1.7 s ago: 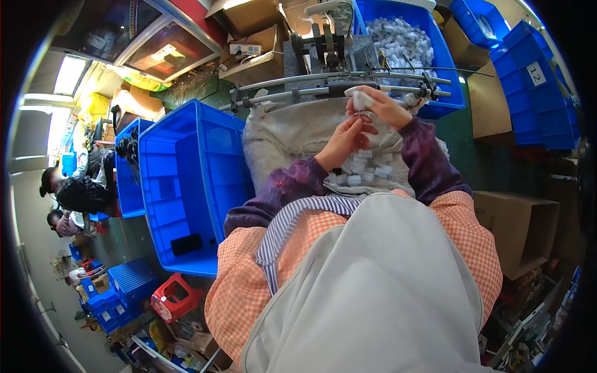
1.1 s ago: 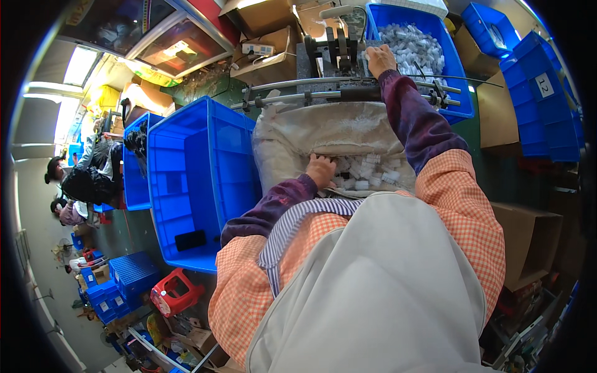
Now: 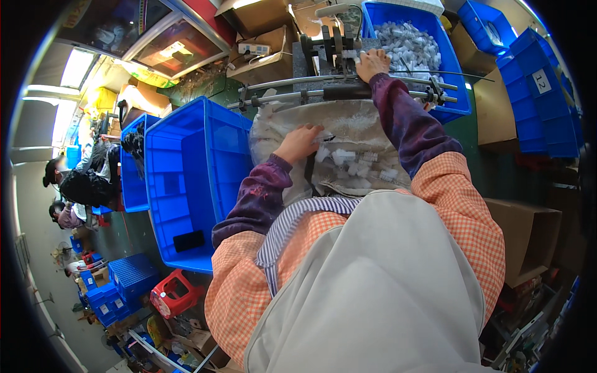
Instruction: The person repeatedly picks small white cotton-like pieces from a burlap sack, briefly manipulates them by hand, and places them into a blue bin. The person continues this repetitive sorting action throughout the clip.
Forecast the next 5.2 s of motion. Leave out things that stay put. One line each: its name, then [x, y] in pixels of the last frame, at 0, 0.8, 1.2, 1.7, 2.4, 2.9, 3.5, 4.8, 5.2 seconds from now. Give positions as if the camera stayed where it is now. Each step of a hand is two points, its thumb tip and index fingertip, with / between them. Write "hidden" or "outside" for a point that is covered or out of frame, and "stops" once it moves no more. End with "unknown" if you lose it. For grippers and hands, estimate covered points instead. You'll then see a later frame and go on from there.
small white plastic roller: hidden hidden [381, 81] [332, 131] hidden hidden hidden hidden hidden
bunch of white plastic rollers: [359, 166] [359, 166] [359, 166] [359, 166] [356, 170] [355, 166] [344, 121] stops
small white plastic roller: hidden hidden hidden hidden hidden hidden hidden [357, 160] [357, 107]
left hand: [316, 145]/[321, 128] [322, 127]/[322, 124] [308, 120]/[311, 122] [324, 122]/[331, 121] [338, 186]/[336, 158] [344, 177]/[344, 157] [330, 131]/[330, 108] [311, 168]/[310, 162] [309, 168]/[310, 163]
right hand: [357, 61]/[363, 57] [384, 52]/[385, 50] [377, 80]/[376, 67] [328, 131]/[326, 112] [367, 181]/[378, 156] [367, 177]/[370, 158] [360, 128]/[354, 104] [361, 163]/[356, 154] [358, 121]/[354, 109]

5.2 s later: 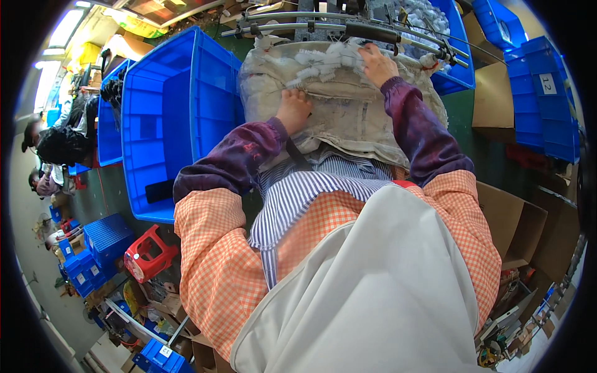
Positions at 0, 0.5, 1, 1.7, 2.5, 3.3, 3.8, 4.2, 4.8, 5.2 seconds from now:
small white plastic roller: [364, 51] [399, 69] [378, 7] [368, 7] [368, 6] [361, 9] [386, 10] hidden hidden hidden
small white plastic roller: hidden hidden [312, 67] [317, 63] [317, 63] [321, 61] [321, 56] [334, 50] [371, 5] [369, 7]
left hand: [303, 109]/[304, 105] [299, 77]/[303, 72] [318, 73]/[319, 67] [324, 67]/[325, 62] [327, 66]/[326, 61] [334, 62]/[333, 55] [334, 57]/[335, 48] [348, 52]/[350, 43] [344, 71]/[341, 63] [342, 70]/[339, 65]
right hand: [363, 65]/[360, 52] [401, 71]/[399, 54] [384, 12]/[383, 7] [375, 8]/[376, 6] [371, 6]/[372, 5] [361, 10]/[366, 8] [384, 11]/[384, 9] [412, 14]/[417, 12] [379, 8]/[377, 6] [374, 9]/[374, 5]

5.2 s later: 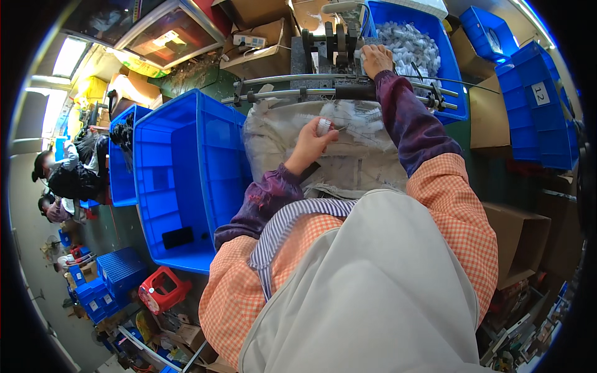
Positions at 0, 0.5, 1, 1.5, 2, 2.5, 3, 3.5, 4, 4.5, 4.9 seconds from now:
small white plastic roller: [324, 127] [325, 127] [325, 124] [320, 124] [336, 114] [367, 59] [360, 54] [362, 53] [363, 53] [363, 54] [369, 60]
small white plastic roller: hidden hidden hidden hidden hidden [332, 121] [334, 133] [335, 134] [334, 135] [335, 136] [331, 131]
left hand: [336, 133]/[333, 127] [334, 135]/[333, 127] [336, 130]/[335, 125] [329, 131]/[329, 126] [345, 117]/[341, 113] [345, 125]/[339, 116] [345, 135]/[343, 128] [346, 138]/[344, 130] [346, 137]/[344, 129] [346, 138]/[344, 131] [340, 131]/[341, 128]
right hand: [365, 56]/[364, 51] [363, 54]/[362, 49] [361, 59]/[367, 56] [365, 60]/[368, 56] [393, 61]/[392, 52] [369, 63]/[370, 59] [365, 55]/[367, 52] [365, 54]/[366, 52] [367, 54]/[368, 51] [366, 54]/[367, 52] [370, 59]/[375, 56]

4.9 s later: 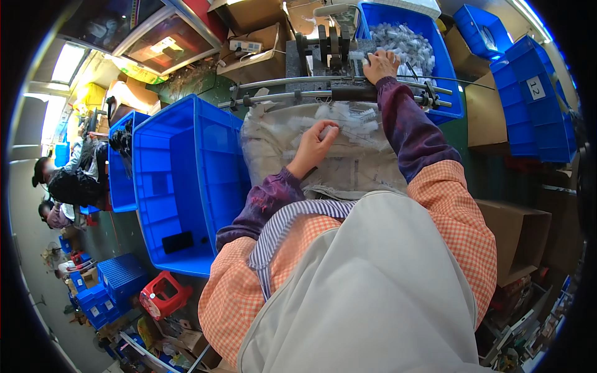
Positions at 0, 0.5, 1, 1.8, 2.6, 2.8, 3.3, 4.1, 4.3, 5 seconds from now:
small white plastic roller: [364, 62] [347, 59] hidden hidden hidden hidden hidden hidden hidden hidden
small white plastic roller: [326, 132] [319, 124] [330, 110] [355, 54] [355, 55] [364, 61] [343, 59] hidden hidden hidden
small white plastic roller: hidden hidden hidden hidden hidden hidden hidden [357, 96] [361, 92] [356, 54]
left hand: [335, 132]/[336, 129] [327, 122]/[330, 119] [335, 107]/[334, 103] [298, 150]/[291, 139] [288, 143]/[289, 134] [287, 141]/[287, 131] [275, 139]/[274, 138] [353, 107]/[354, 102] [359, 102]/[359, 98] [294, 156]/[292, 147]
right hand: [364, 61]/[370, 58] [349, 61]/[353, 58] [398, 53]/[399, 48] [361, 57]/[359, 55] [360, 57]/[361, 54] [365, 60]/[369, 56] [344, 60]/[348, 56] [379, 76]/[375, 72] [361, 94]/[355, 94] [359, 56]/[358, 53]

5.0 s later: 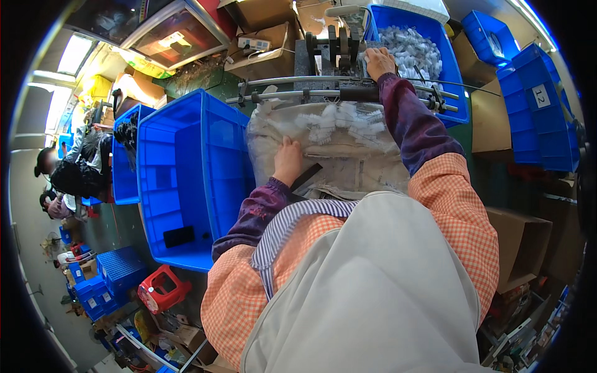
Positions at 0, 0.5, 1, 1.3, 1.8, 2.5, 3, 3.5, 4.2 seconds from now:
small white plastic roller: hidden hidden hidden hidden [359, 100] [363, 55] [364, 56] [353, 60] hidden
left hand: [299, 154]/[298, 146] [293, 147]/[295, 141] [300, 133]/[301, 126] [315, 121]/[313, 116] [350, 104]/[344, 98] [310, 147]/[309, 141] [301, 129]/[293, 119] [298, 127]/[295, 111] [303, 114]/[297, 107]
right hand: [367, 58]/[366, 54] [373, 62]/[376, 59] [356, 62]/[359, 59] [381, 60]/[382, 57] [362, 96]/[355, 91] [366, 59]/[365, 55] [368, 59]/[369, 55] [353, 62]/[358, 59] [399, 54]/[402, 52]

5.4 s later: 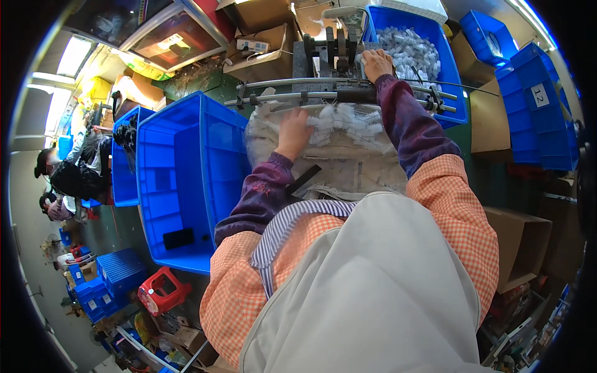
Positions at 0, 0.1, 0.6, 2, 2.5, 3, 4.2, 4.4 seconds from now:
small white plastic roller: hidden hidden hidden [364, 72] [360, 58] [370, 63] hidden hidden
left hand: [311, 127]/[309, 116] [321, 127]/[319, 116] [329, 127]/[330, 119] [333, 114]/[328, 97] [307, 126]/[306, 114] [307, 122]/[308, 115] [336, 97]/[335, 92] [341, 100]/[339, 92]
right hand: [363, 60]/[363, 56] [362, 60]/[362, 55] [366, 63]/[372, 61] [366, 77]/[361, 73] [365, 60]/[363, 56] [370, 64]/[374, 61] [385, 66]/[386, 61] [360, 89]/[354, 85]

